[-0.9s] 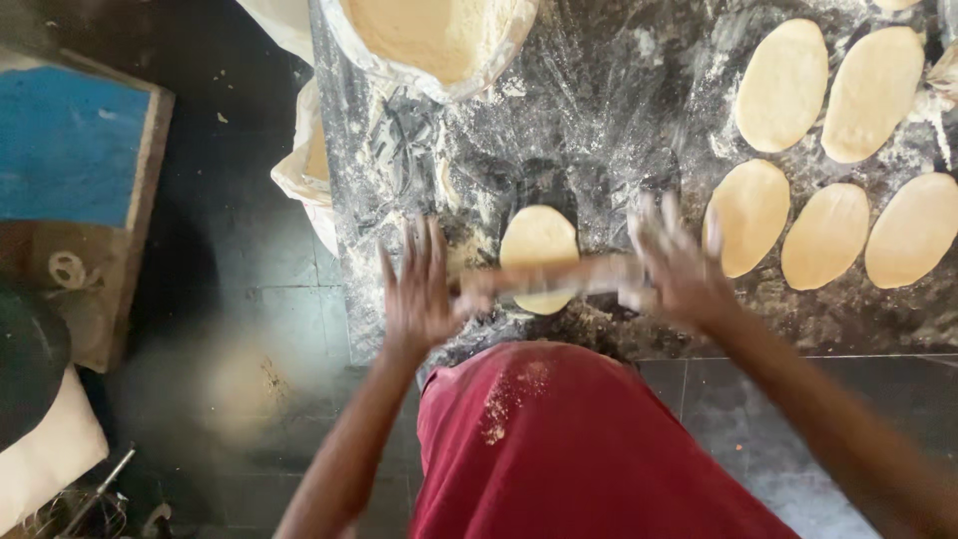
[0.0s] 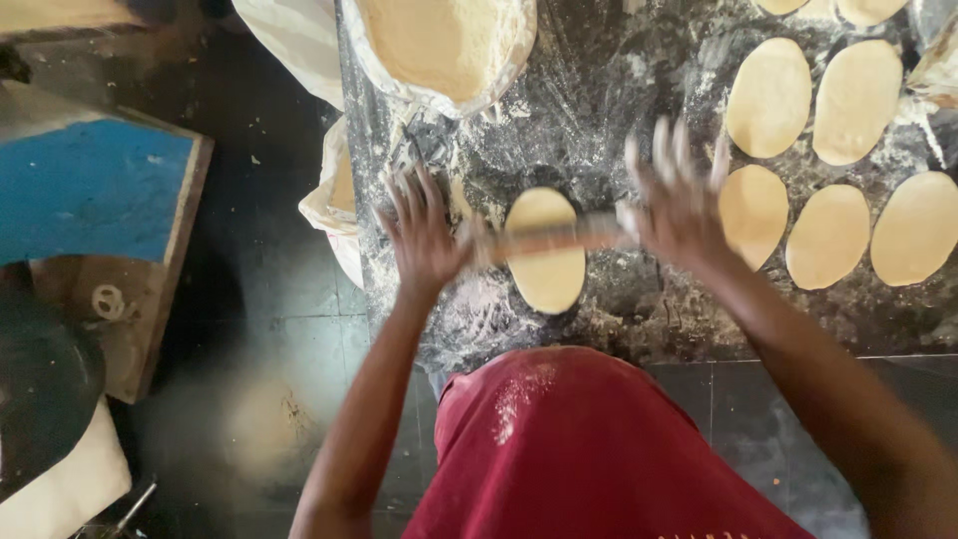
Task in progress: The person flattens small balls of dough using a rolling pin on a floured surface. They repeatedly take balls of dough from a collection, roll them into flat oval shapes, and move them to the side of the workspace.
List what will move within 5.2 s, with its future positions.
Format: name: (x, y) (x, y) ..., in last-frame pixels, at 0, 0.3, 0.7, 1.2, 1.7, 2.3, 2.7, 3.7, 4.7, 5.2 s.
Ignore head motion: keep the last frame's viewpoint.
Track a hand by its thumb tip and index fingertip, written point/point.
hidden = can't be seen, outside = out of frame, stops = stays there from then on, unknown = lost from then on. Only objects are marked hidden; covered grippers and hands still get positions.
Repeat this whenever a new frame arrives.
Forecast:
wooden rolling pin: (551, 240) (542, 190) (551, 283) (640, 226) (652, 252) stops
flat oval piece of dough: (545, 250) (539, 230) (537, 249) (537, 249) (532, 252) (541, 269) (611, 139) outside outside outside
small dough ball: hidden hidden hidden hidden hidden outside outside outside outside (445, 61)
left hand: (482, 216)/(416, 168) (461, 143)/(396, 105) (462, 303)/(417, 239) (488, 258)/(465, 218) (452, 245)/(418, 205) (409, 267)/(378, 232) (411, 252)/(351, 232) (418, 225)/(363, 206) (420, 232)/(368, 212) (415, 229)/(357, 205)
right hand: (624, 202)/(635, 137) (609, 126)/(635, 69) (638, 308)/(654, 272) (680, 316)/(714, 287) (555, 225)/(527, 191) (534, 266)/(519, 239) (631, 120)/(609, 89) outside outside (455, 69)/(414, 34)

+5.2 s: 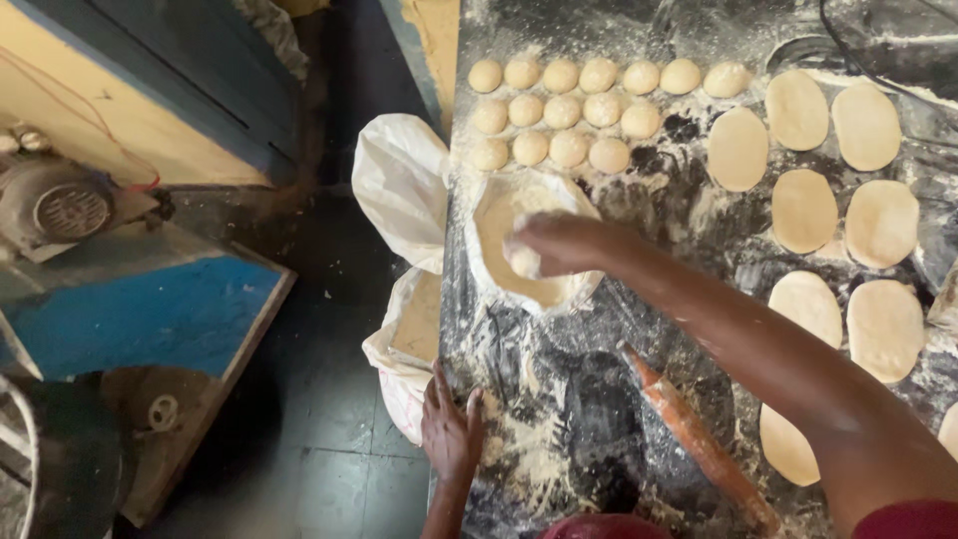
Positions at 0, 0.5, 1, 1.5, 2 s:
small dough ball: (525, 259) (516, 232) (526, 258) (528, 231) (518, 222)
right hand: (539, 271)/(510, 243) (523, 252)/(511, 228) (535, 265)/(518, 259) (534, 247)/(522, 231) (530, 252)/(512, 225)

